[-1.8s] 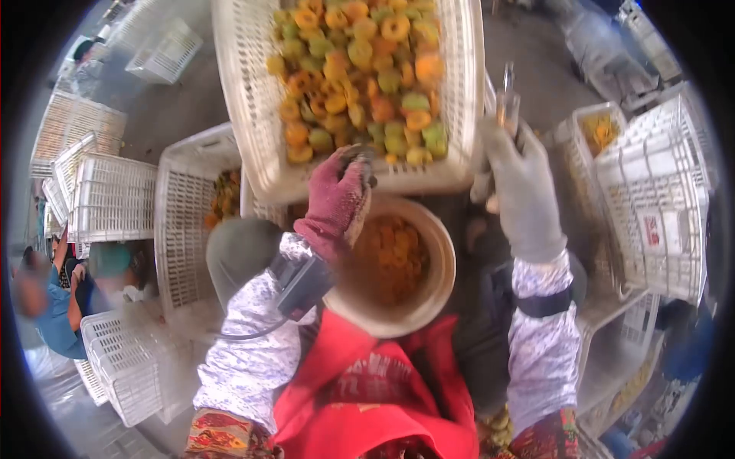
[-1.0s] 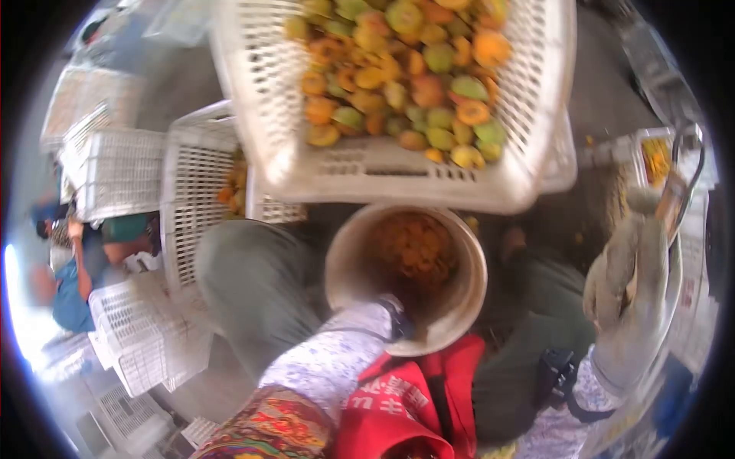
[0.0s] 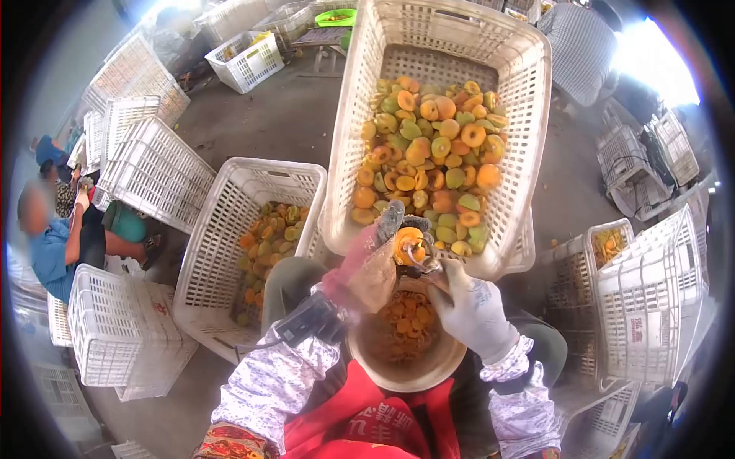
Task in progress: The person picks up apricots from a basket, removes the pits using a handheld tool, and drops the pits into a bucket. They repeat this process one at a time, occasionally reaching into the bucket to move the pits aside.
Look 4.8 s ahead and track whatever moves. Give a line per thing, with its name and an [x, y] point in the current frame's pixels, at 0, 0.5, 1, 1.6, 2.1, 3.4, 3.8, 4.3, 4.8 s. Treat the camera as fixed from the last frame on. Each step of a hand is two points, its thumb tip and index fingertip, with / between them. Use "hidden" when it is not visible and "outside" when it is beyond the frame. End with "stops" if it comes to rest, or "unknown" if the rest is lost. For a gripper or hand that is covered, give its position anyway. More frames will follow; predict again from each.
metal loop pitting tool with wooden handle: [430, 265] [420, 267] [420, 262] [411, 287] [426, 323] [477, 233] [534, 224] [458, 259] [459, 260]
orange apricot half: [409, 246] [407, 252] [418, 235] [418, 260] hidden hidden hidden hidden hidden
yellow-orange apricot half: hidden hidden hidden hidden hidden hidden hidden [437, 234] [454, 236]
left hand: [381, 214]/[416, 220] [394, 219]/[412, 229] [399, 223]/[412, 214] [414, 228]/[432, 244] [273, 219]/[276, 204] [415, 221]/[421, 213] [453, 235]/[443, 220] [420, 233]/[431, 227] [441, 223]/[448, 199]
right hand: [435, 285]/[443, 267] [431, 299]/[438, 272] [417, 293]/[421, 270] [412, 317]/[409, 323] [434, 333]/[444, 324] [471, 251]/[476, 254] [522, 238]/[516, 233] [462, 282]/[472, 272] [457, 276]/[466, 259]

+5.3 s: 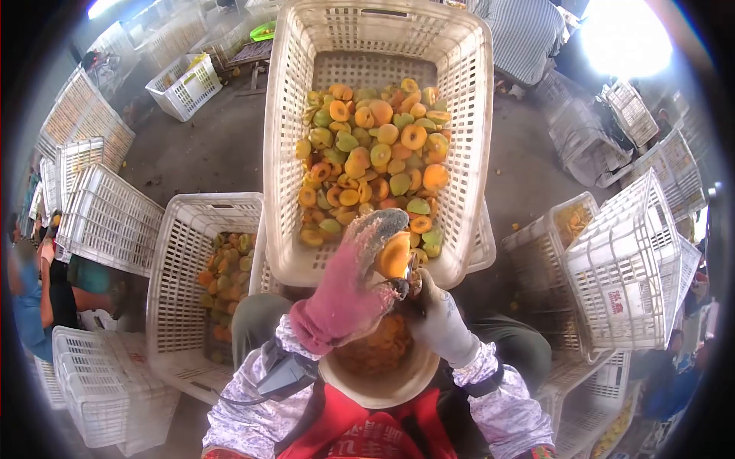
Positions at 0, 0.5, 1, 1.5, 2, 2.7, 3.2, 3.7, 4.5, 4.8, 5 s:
metal loop pitting tool with wooden handle: [411, 283] [415, 265] [404, 267] [400, 276] [403, 276] [401, 280] [402, 281] [401, 291] [396, 344] [407, 339] [406, 345]
yellow-orange apricot half: [394, 255] [390, 246] [392, 250] [394, 256] [400, 254] [399, 256] [401, 258] [397, 269] [274, 253] hidden hidden
apricot pit with orange flesh: hidden hidden hidden hidden hidden hidden hidden hidden [377, 341] [391, 334] [386, 338]
left hand: [400, 280]/[396, 218] [380, 253]/[388, 219] [382, 238]/[393, 226] [385, 215]/[401, 235] [392, 213]/[407, 235] [395, 221]/[410, 237] [391, 214]/[411, 236] [386, 224]/[404, 250] [250, 230]/[267, 220] [246, 270]/[239, 240] [371, 354]/[391, 324]
right hand: [400, 307]/[401, 295] [409, 287]/[422, 260] [410, 289]/[418, 269] [402, 299]/[413, 276] [398, 307]/[400, 288] [399, 305]/[400, 288] [396, 304]/[400, 297] [397, 320]/[397, 323] [402, 355]/[409, 338] [413, 351]/[421, 341] [419, 360]/[418, 350]

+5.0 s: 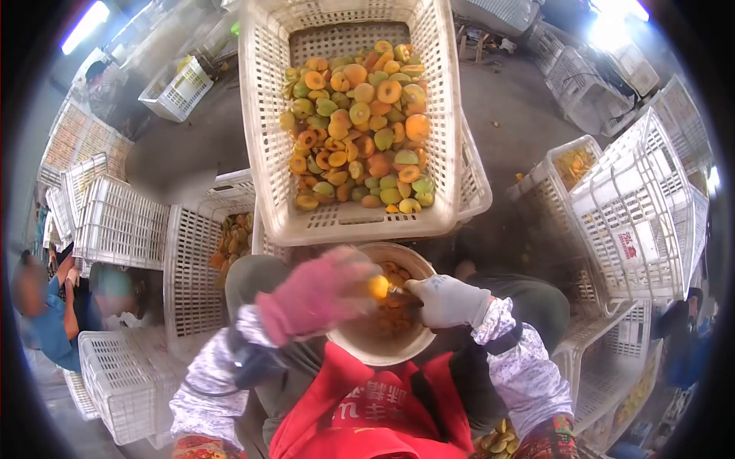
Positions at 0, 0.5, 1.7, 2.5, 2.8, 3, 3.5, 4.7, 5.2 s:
metal loop pitting tool with wooden handle: [399, 293] [409, 299] [371, 193] [369, 216] [374, 210] [372, 213] [375, 218] [380, 240] [401, 292]
large orange apricot half: [417, 127] [417, 127] [347, 180] [348, 196] [358, 191] [353, 189] [357, 196] [374, 218] [223, 234]
left hand: [355, 299]/[372, 266] [408, 226]/[406, 207] [351, 186]/[353, 154] [330, 174]/[352, 163] [334, 173]/[357, 165] [334, 172]/[356, 162] [335, 170]/[358, 165] [363, 182]/[381, 201] [227, 227]/[225, 212]
right hand: [413, 308]/[412, 298] [412, 309]/[415, 308] [380, 216]/[386, 194] [377, 247]/[374, 210] [381, 241]/[388, 203] [373, 241]/[385, 205] [379, 249]/[380, 238] [379, 271]/[386, 282] [406, 306]/[417, 292]

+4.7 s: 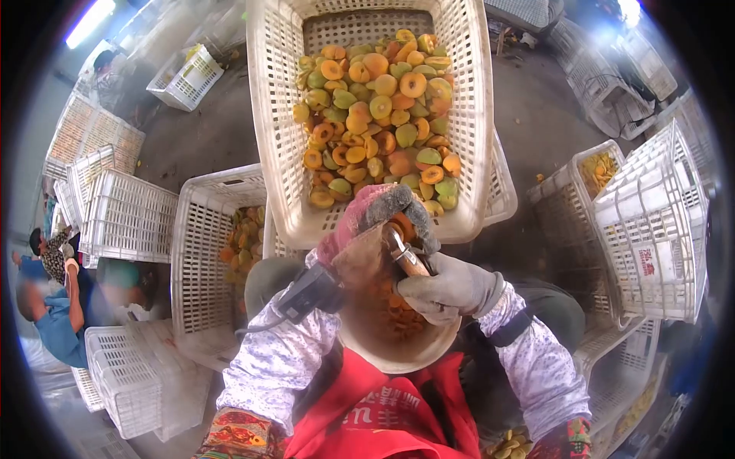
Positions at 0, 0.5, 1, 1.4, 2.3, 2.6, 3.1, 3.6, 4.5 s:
metal loop pitting tool with wooden handle: [404, 255] [420, 303] [523, 212] [484, 217] [411, 226] [409, 238] [398, 239] [397, 253] [426, 289]
large orange apricot half: [399, 229] [232, 238] hidden hidden hidden hidden hidden hidden hidden
small orange apricot half: [432, 174] [432, 174] [433, 173] [427, 170] [394, 209] [393, 219] [382, 215] [378, 219] hidden
left hand: [388, 189]/[407, 211] [236, 232]/[234, 214] [429, 182]/[413, 176] [427, 171]/[432, 158] [400, 202]/[402, 194] [393, 196]/[397, 205] [373, 193]/[394, 177] [363, 178]/[390, 192] [238, 215]/[235, 192]
right hand: [402, 289]/[409, 300] [425, 318]/[437, 304] [515, 232]/[526, 225] [479, 246]/[492, 224] [419, 250]/[426, 225] [421, 263]/[424, 239] [405, 270]/[407, 253] [393, 291]/[388, 292] [439, 306]/[450, 291]

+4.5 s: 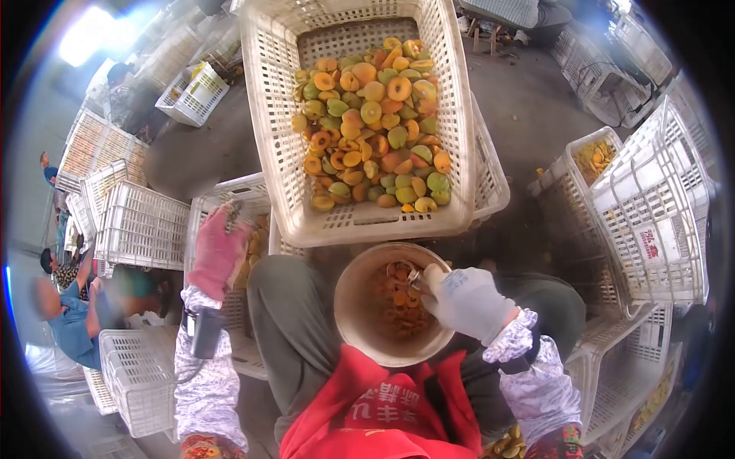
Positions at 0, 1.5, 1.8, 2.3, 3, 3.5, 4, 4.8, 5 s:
metal loop pitting tool with wooden handle: [416, 278] [399, 221] [394, 230] [383, 255] [433, 241] [462, 206] [388, 224] [381, 233] [380, 232]
yellow apricot half: [425, 204] [382, 207] [374, 208] [372, 231] hidden hidden hidden hidden hidden
left hand: [241, 215]/[239, 195] [385, 219]/[387, 195] [356, 178]/[382, 184] [351, 189]/[378, 212] [406, 200]/[391, 188] [393, 185]/[390, 171] [360, 209]/[377, 185] [348, 174]/[378, 193] [335, 175]/[369, 184]
right hand: [429, 294]/[439, 279] [406, 252]/[413, 215] [398, 259]/[408, 221] [384, 289]/[387, 290] [442, 265]/[449, 244] [463, 234]/[474, 219] [403, 260]/[407, 234] [387, 254]/[391, 233] [383, 259]/[387, 239]

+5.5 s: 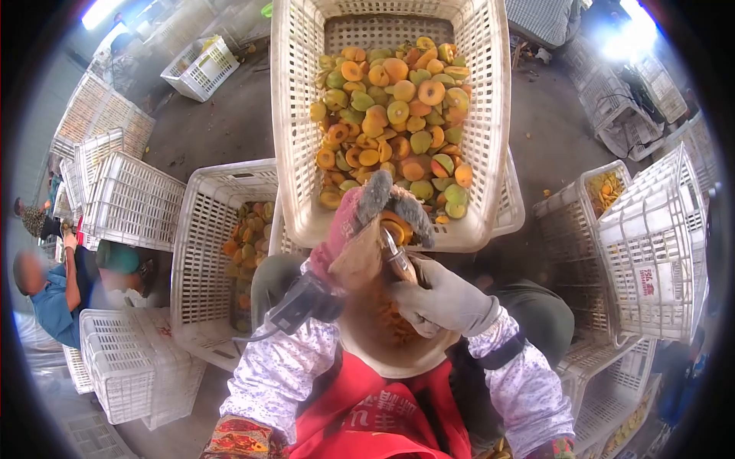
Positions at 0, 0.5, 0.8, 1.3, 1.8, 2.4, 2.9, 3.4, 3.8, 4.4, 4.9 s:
metal loop pitting tool with wooden handle: [396, 255] [413, 310] [417, 293] [463, 250] [439, 235] [427, 231] [412, 235] [407, 239] [416, 235] [419, 242] [423, 231]
golden apricot half: [395, 227] [267, 225] hidden hidden hidden hidden hidden hidden hidden hidden hidden
green apricot half: hidden hidden hidden [386, 174] [415, 213] [405, 212] [401, 213] [394, 216] [401, 210] [408, 218] [406, 209]
left hand: [374, 184]/[405, 201] [244, 203]/[254, 194] [301, 197]/[299, 175] [381, 175]/[379, 162] [407, 225]/[420, 194] [416, 230]/[414, 191] [385, 189]/[410, 189] [376, 181]/[403, 194] [386, 178]/[419, 179] [400, 176]/[430, 172] [384, 175]/[418, 178]
right hand: [394, 286]/[394, 285] [416, 321]/[424, 309] [430, 312]/[438, 299] [470, 276]/[481, 258] [441, 257]/[453, 244] [431, 256]/[442, 242] [416, 267]/[425, 235] [402, 265]/[409, 244] [411, 269]/[410, 254] [417, 269]/[422, 254] [412, 266]/[414, 271]

